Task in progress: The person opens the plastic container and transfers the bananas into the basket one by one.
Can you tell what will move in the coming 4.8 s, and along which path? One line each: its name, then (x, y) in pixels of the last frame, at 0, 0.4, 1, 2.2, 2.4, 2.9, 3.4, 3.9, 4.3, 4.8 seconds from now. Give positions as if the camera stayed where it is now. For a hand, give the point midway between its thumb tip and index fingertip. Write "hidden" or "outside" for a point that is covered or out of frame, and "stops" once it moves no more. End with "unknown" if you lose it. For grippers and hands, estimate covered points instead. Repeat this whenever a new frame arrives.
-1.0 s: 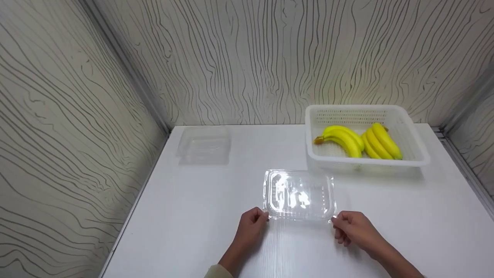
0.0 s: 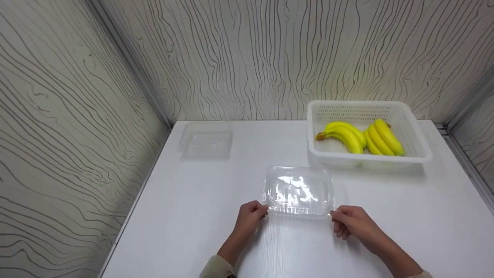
clear plastic clamshell container: (299, 192) (299, 191) (303, 190) (300, 191) (300, 190) (291, 188) (280, 179) (275, 173) (273, 167) (272, 159)
left hand: (273, 217) (272, 212) (276, 211) (274, 193) (278, 194) (270, 194) (260, 189) (255, 184) (255, 181) (255, 175)
right hand: (335, 224) (335, 223) (340, 215) (339, 195) (332, 191) (323, 189) (311, 183) (303, 175) (300, 171) (300, 165)

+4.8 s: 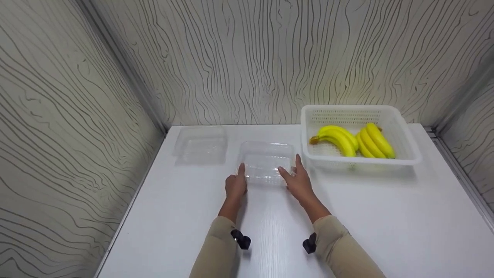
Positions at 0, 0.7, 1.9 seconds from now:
clear plastic clamshell container: (267, 163) (265, 152) (264, 144)
left hand: (250, 179) (252, 170) (252, 158)
right hand: (295, 168) (292, 164) (291, 154)

